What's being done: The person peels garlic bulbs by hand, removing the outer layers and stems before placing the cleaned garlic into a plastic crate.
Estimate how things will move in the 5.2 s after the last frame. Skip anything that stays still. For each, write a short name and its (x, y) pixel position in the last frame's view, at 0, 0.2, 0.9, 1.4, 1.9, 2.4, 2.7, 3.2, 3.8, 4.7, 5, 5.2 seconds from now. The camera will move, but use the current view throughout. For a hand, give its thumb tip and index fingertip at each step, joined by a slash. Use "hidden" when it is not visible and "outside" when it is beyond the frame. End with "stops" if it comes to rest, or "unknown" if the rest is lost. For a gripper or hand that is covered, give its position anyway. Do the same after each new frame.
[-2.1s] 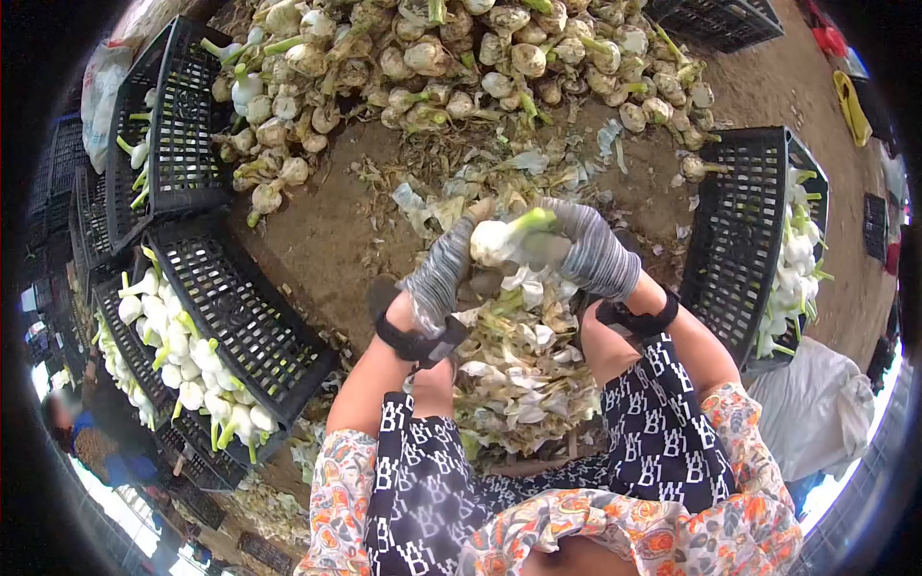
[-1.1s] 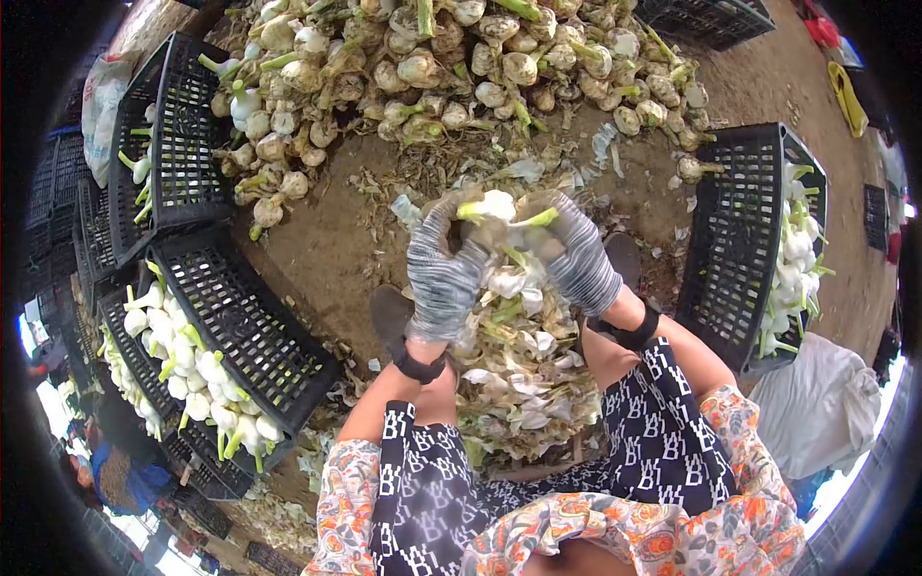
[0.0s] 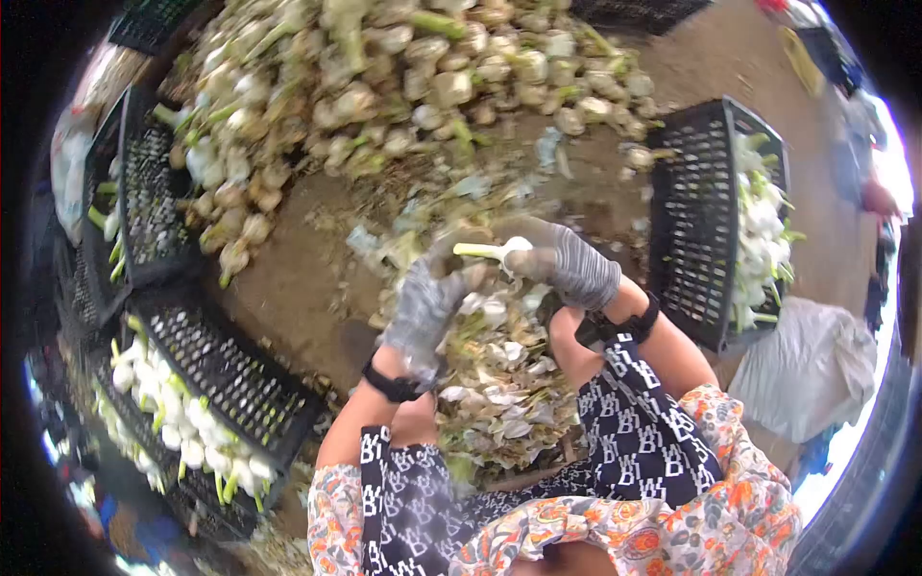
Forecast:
garlic bulb with thin green stem: (514, 255) (679, 191) hidden hidden hidden hidden hidden hidden hidden hidden hidden hidden
garlic bulb with long green stem: hidden hidden hidden hidden (395, 242) (393, 258) (404, 257) (400, 259) (384, 259) (405, 262) (402, 255) (396, 261)
left hand: (478, 263)/(478, 236) (454, 256)/(451, 231) (348, 154)/(349, 141) (452, 259)/(447, 234) (401, 271)/(366, 241) (415, 274)/(380, 244) (419, 279)/(387, 244) (385, 266)/(399, 234) (349, 254)/(398, 250) (370, 249)/(418, 250) (406, 262)/(395, 236) (420, 270)/(391, 242)
right hand: (519, 255)/(502, 226) (703, 196)/(660, 172) (496, 240)/(496, 224) (492, 240)/(482, 217) (431, 224)/(425, 213) (401, 240)/(396, 231) (419, 241)/(412, 233) (429, 249)/(416, 235) (427, 253)/(429, 225) (421, 250)/(415, 244) (420, 247)/(416, 241) (418, 255)/(413, 248)

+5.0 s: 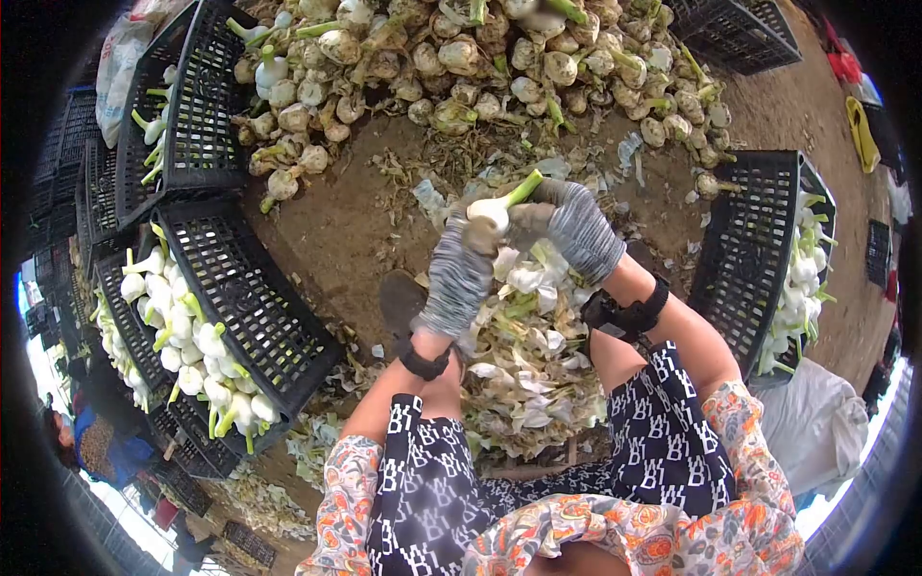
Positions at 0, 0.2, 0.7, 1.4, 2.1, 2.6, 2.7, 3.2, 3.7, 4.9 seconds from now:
garlic bulb with long green stem: (490, 216) (486, 221) (476, 204) (486, 215) (494, 219) (503, 206) (498, 211) (481, 217) (522, 228) (713, 216)
left hand: (495, 224)/(482, 195) (509, 235)/(483, 199) (470, 225)/(447, 188) (475, 219)/(476, 196) (496, 242)/(487, 202) (495, 236)/(478, 203) (481, 228)/(473, 201) (451, 221)/(473, 202) (505, 236)/(489, 205) (475, 219)/(454, 184)
right hand: (515, 212)/(508, 205) (513, 219)/(505, 212) (518, 216)/(507, 211) (521, 232)/(507, 211) (522, 236)/(516, 198) (534, 218)/(534, 199) (556, 205)/(550, 193) (558, 206)/(564, 193) (546, 211)/(547, 207) (744, 224)/(709, 197)

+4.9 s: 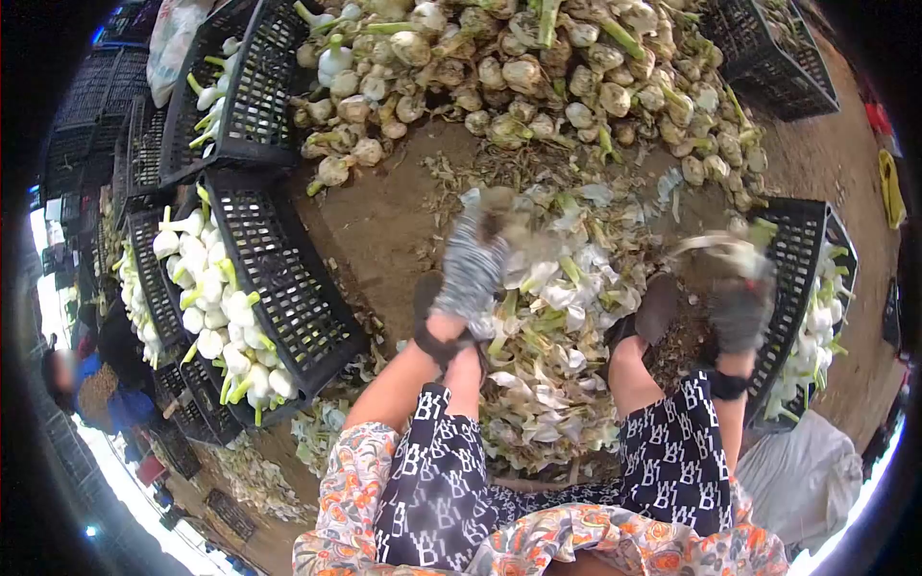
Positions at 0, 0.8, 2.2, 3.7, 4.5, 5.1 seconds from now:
garlic bulb with dry-husked stem: (367, 151) (552, 234) (555, 248) (559, 252) (558, 255) (553, 249)
left hand: (522, 231)/(507, 196) (561, 240)/(562, 218) (569, 276)/(557, 224) (556, 254)/(556, 233) (552, 243)/(544, 208) (539, 228)/(540, 204)
right hand: (768, 267)/(738, 239) (553, 253)/(560, 210) (588, 246)/(584, 234) (635, 211)/(625, 221) (582, 240)/(579, 243) (578, 283)/(573, 269)

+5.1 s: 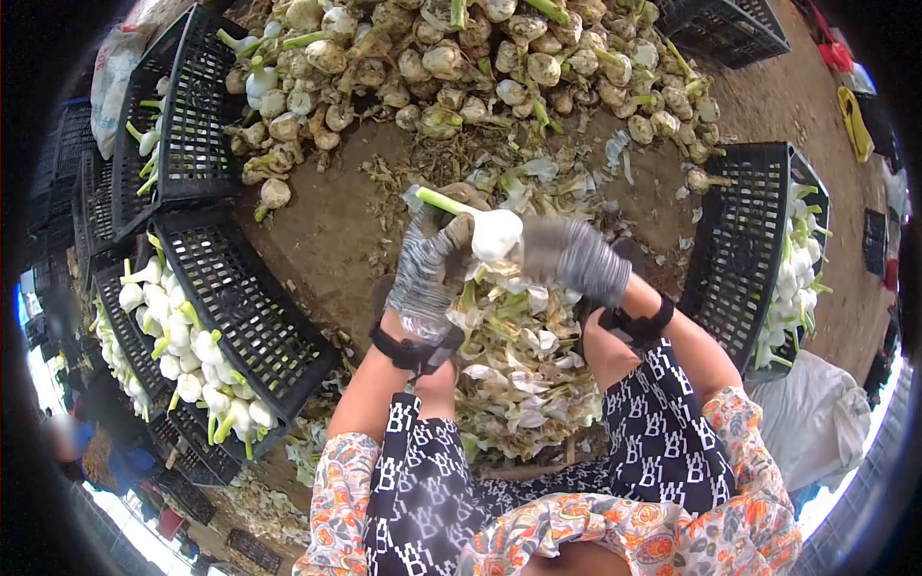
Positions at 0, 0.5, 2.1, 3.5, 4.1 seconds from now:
large garlic bulb with thick stem: (275, 193) (275, 193) (443, 215) (464, 202) (468, 226)
left hand: (468, 218)/(470, 191) (476, 219)/(476, 204) (451, 263)/(416, 186) (477, 230)/(454, 188) (439, 215)/(449, 198)
right hand: (525, 266)/(519, 252) (534, 239)/(523, 203) (469, 199)/(471, 203) (504, 230)/(485, 209) (536, 177)/(509, 172)

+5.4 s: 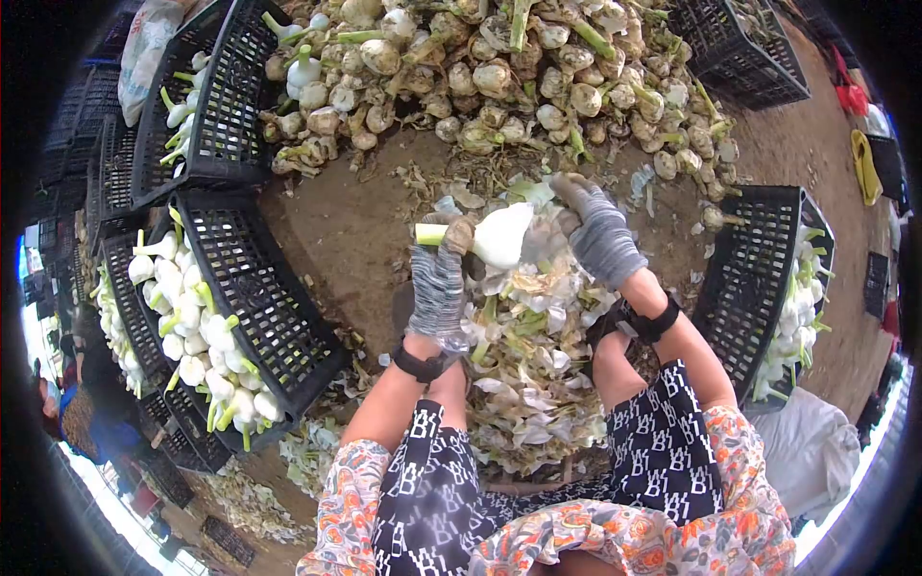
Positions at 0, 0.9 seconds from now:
large garlic bulb with thick stem: (500, 235) (126, 126)
left hand: (464, 225)/(466, 227) (283, 132)/(282, 109)
right hand: (559, 214)/(555, 182) (531, 255)/(519, 234)

